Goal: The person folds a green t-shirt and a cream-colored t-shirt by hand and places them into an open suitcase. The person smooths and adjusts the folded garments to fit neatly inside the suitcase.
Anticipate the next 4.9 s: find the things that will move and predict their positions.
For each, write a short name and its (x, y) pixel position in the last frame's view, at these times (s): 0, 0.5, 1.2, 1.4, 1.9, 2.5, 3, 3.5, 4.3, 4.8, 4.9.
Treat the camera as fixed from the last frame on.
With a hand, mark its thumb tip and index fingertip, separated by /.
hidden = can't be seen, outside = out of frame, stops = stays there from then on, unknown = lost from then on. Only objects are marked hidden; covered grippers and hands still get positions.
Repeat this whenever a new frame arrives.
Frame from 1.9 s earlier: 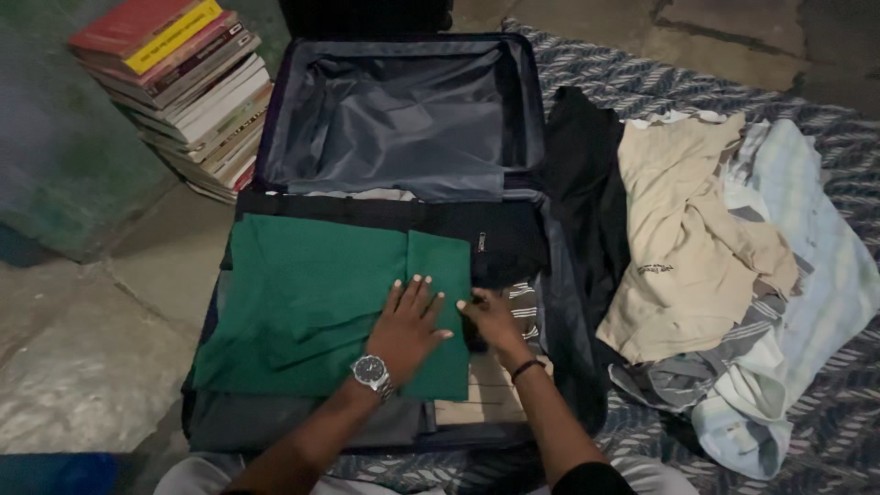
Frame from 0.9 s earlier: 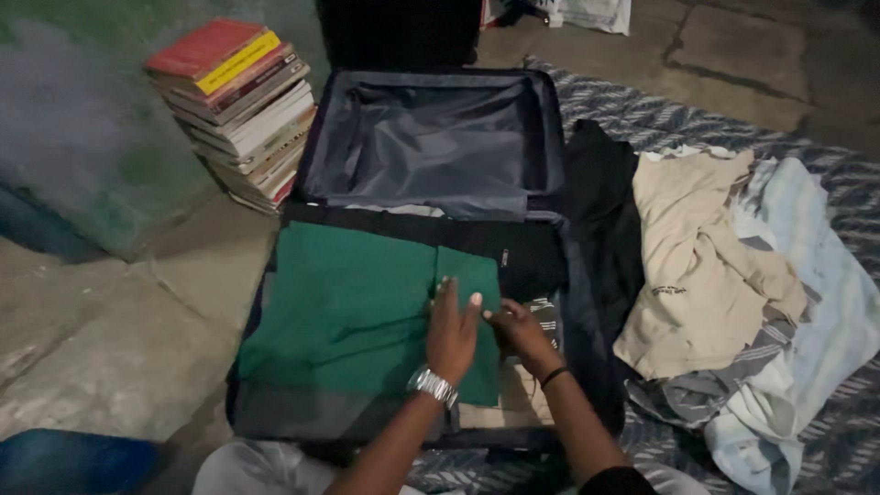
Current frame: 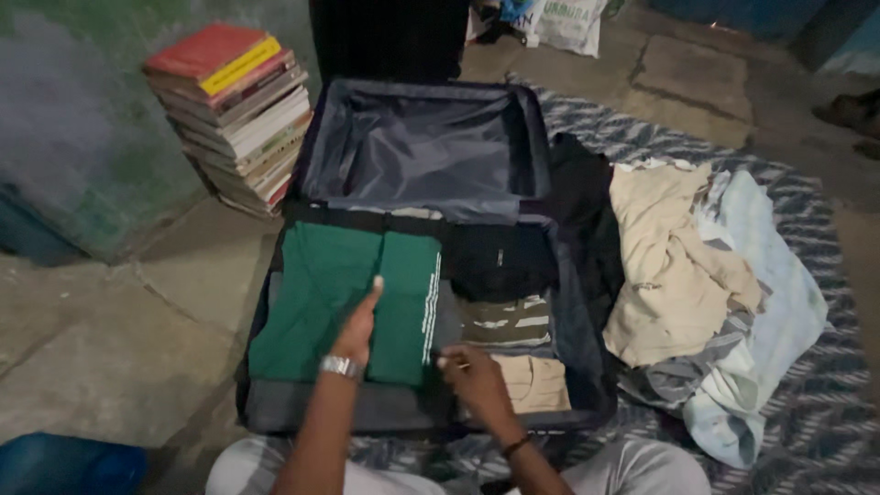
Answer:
left hand: (377, 287)/(400, 297) (394, 328)/(388, 279) (395, 381)/(359, 337) (392, 381)/(360, 339) (410, 369)/(398, 342) (446, 382)/(431, 340) (423, 324)/(403, 293) (422, 326)/(403, 297) (424, 422)/(396, 385) (442, 414)/(434, 371) (446, 421)/(434, 384)
right hand: (443, 361)/(445, 353) (432, 369)/(444, 356) (430, 378)/(438, 357) (431, 382)/(439, 357) (433, 348)/(429, 331) (438, 244)/(436, 239) (387, 283)/(376, 259) (398, 241)/(399, 218) (407, 258)/(410, 241) (430, 273)/(432, 269) (431, 272)/(432, 268)

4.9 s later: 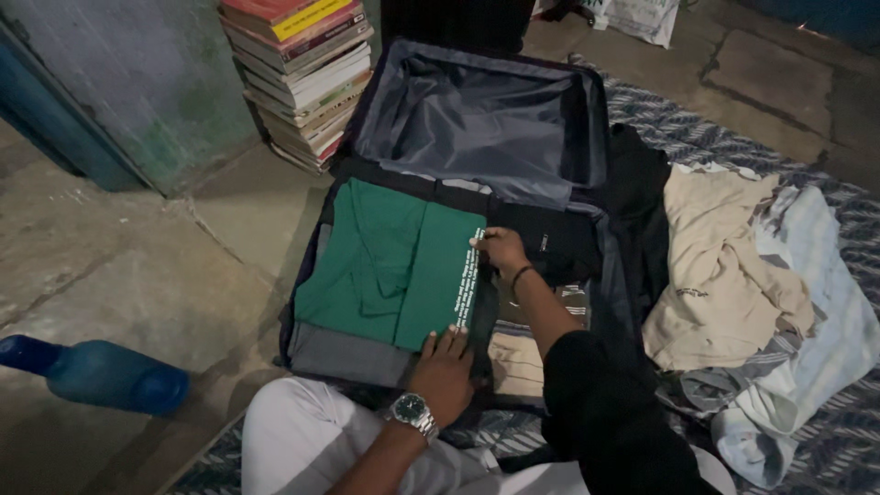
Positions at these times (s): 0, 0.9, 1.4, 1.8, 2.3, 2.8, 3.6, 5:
green t-shirt: (396, 269) (392, 265) (368, 252) (352, 252) (355, 254) (350, 254) (349, 255) (397, 313)
left hand: (476, 385)/(468, 349) (455, 357)/(452, 345) (384, 315)/(386, 310) (308, 311)/(302, 304) (322, 315)/(321, 301) (313, 304)/(313, 299) (298, 316)/(299, 309) (324, 350)/(340, 334)
right hand: (471, 242)/(473, 238) (472, 234)/(478, 238) (444, 191)/(448, 194) (390, 181)/(393, 175) (409, 192)/(416, 185) (389, 192)/(398, 189) (378, 190)/(384, 183) (482, 310)/(490, 297)

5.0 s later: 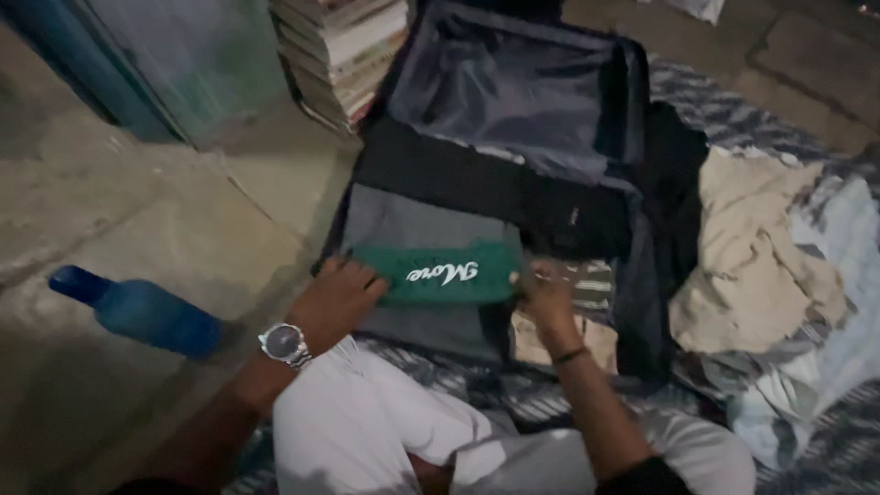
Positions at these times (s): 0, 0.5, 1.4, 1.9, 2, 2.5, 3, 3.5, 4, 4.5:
green t-shirt: (433, 274) (442, 291) (437, 289) (437, 290) (431, 294) (437, 295) (434, 299) (436, 289) stops
left hand: (364, 302)/(380, 288) (426, 291)/(419, 264) (364, 311)/(360, 317) (435, 281)/(427, 251) (424, 285)/(408, 256) (413, 275)/(399, 244) (424, 299)/(414, 265) (427, 315)/(419, 277) (424, 335)/(446, 297) (364, 340)/(390, 313)
right hand: (516, 278)/(524, 266) (461, 283)/(459, 261) (445, 299)/(448, 267) (441, 290)/(445, 261) (449, 293)/(457, 261) (471, 280)/(478, 251) (455, 314)/(460, 274) (501, 303)/(508, 285) (470, 333)/(448, 306) (530, 334)/(498, 307)

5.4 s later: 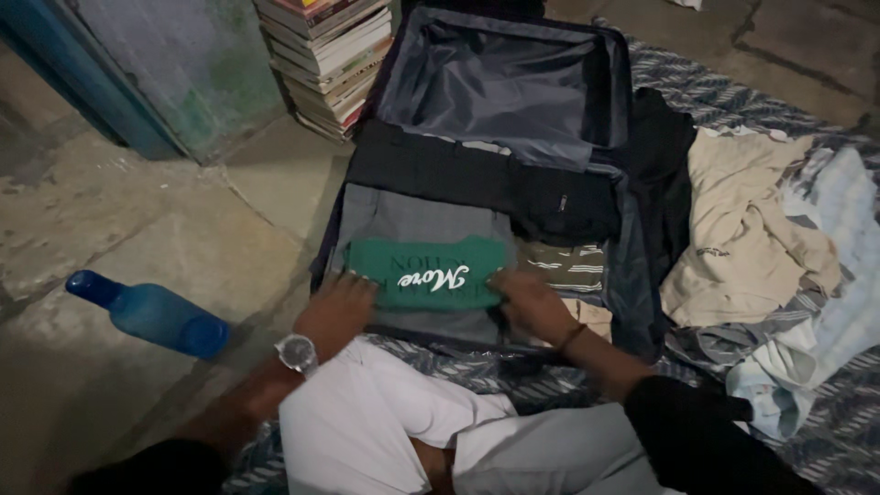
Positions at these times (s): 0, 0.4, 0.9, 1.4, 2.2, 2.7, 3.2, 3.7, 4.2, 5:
green t-shirt: (426, 274) (432, 240) (449, 242) (402, 304) (409, 287) (403, 290) (407, 292) stops
left hand: (361, 309)/(364, 288) (352, 213)/(347, 200) (435, 302)/(435, 299) (487, 319)/(493, 324) (408, 304)/(391, 264) (353, 275)/(316, 250) (346, 260)/(341, 246) (351, 252)/(345, 244) (369, 281)/(357, 265) (391, 301)/(367, 262)
right hand: (507, 303)/(491, 281) (520, 210)/(524, 188) (408, 156)/(384, 120) (331, 299)/(294, 282) (434, 309)/(443, 275) (453, 298)/(472, 273) (453, 298)/(470, 276) (454, 298)/(469, 275) (453, 299)/(469, 275) (445, 308)/(466, 274)

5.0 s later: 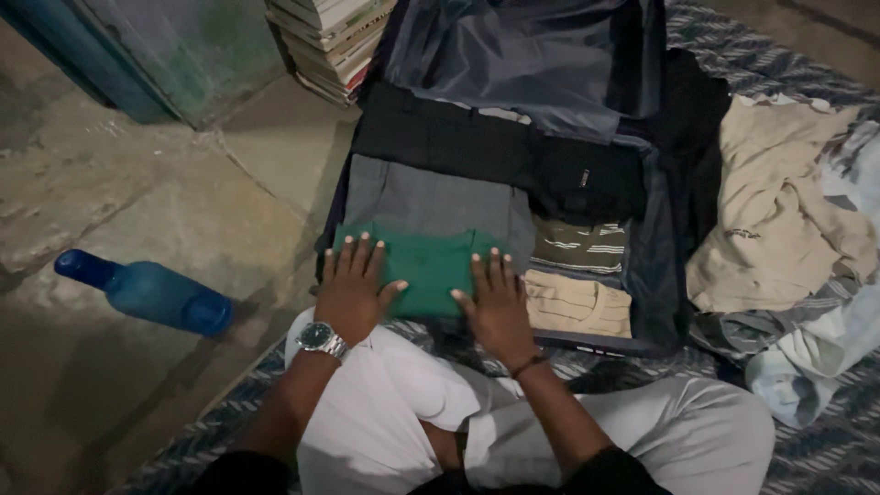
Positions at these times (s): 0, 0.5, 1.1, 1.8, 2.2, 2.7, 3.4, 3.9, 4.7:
green t-shirt: (422, 272) (428, 278) (433, 278) (575, 292) (578, 297) (563, 296) (592, 294) stops
left hand: (401, 285)/(375, 242) (429, 256)/(426, 231) (447, 275)/(445, 268) (578, 287)/(571, 261) (553, 280)/(559, 257) (540, 284)/(553, 270) (548, 241)/(549, 245) (509, 298)/(506, 292) (495, 292)/(504, 292)
right hand: (457, 293)/(481, 257) (571, 272)/(583, 255) (708, 238)/(695, 237) (767, 238)/(747, 236) (636, 255)/(641, 242) (607, 310)/(613, 297) (539, 279)/(576, 243) (549, 283)/(577, 245) (533, 285)/(539, 270)

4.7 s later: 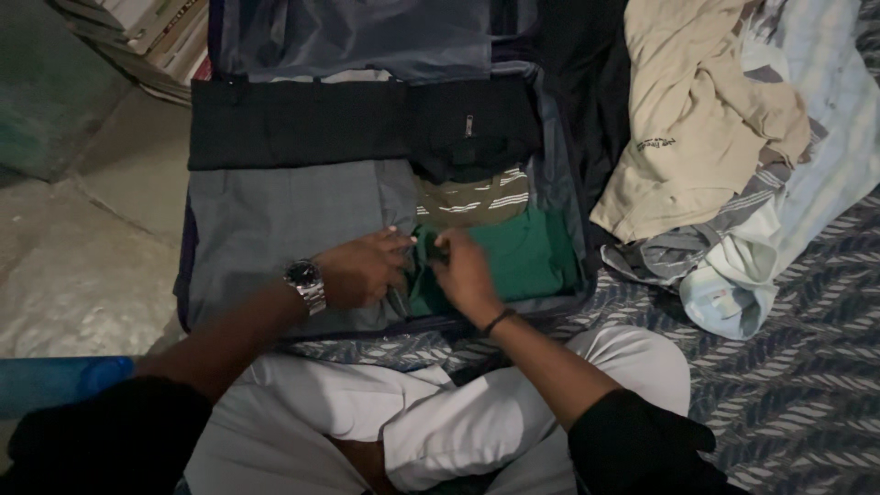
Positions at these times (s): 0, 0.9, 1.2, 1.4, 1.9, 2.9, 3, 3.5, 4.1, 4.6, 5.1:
left hand: (380, 292)/(394, 287) (388, 288)/(409, 272) (429, 262)/(444, 226) (439, 252)/(451, 221) (504, 284)/(498, 284) (472, 283)/(471, 278) (452, 282)/(452, 274) (483, 288)/(473, 276) (485, 296)/(485, 282) (461, 287)/(462, 281) (453, 279)/(445, 252)
right hand: (433, 266)/(437, 247) (433, 274)/(421, 264) (527, 218)/(511, 190) (527, 231)/(511, 205) (524, 229)/(519, 211) (516, 231)/(515, 224) (517, 246)/(521, 243) (535, 263)/(529, 259) (522, 268)/(514, 264) (536, 272)/(531, 267) (518, 256)/(534, 230)

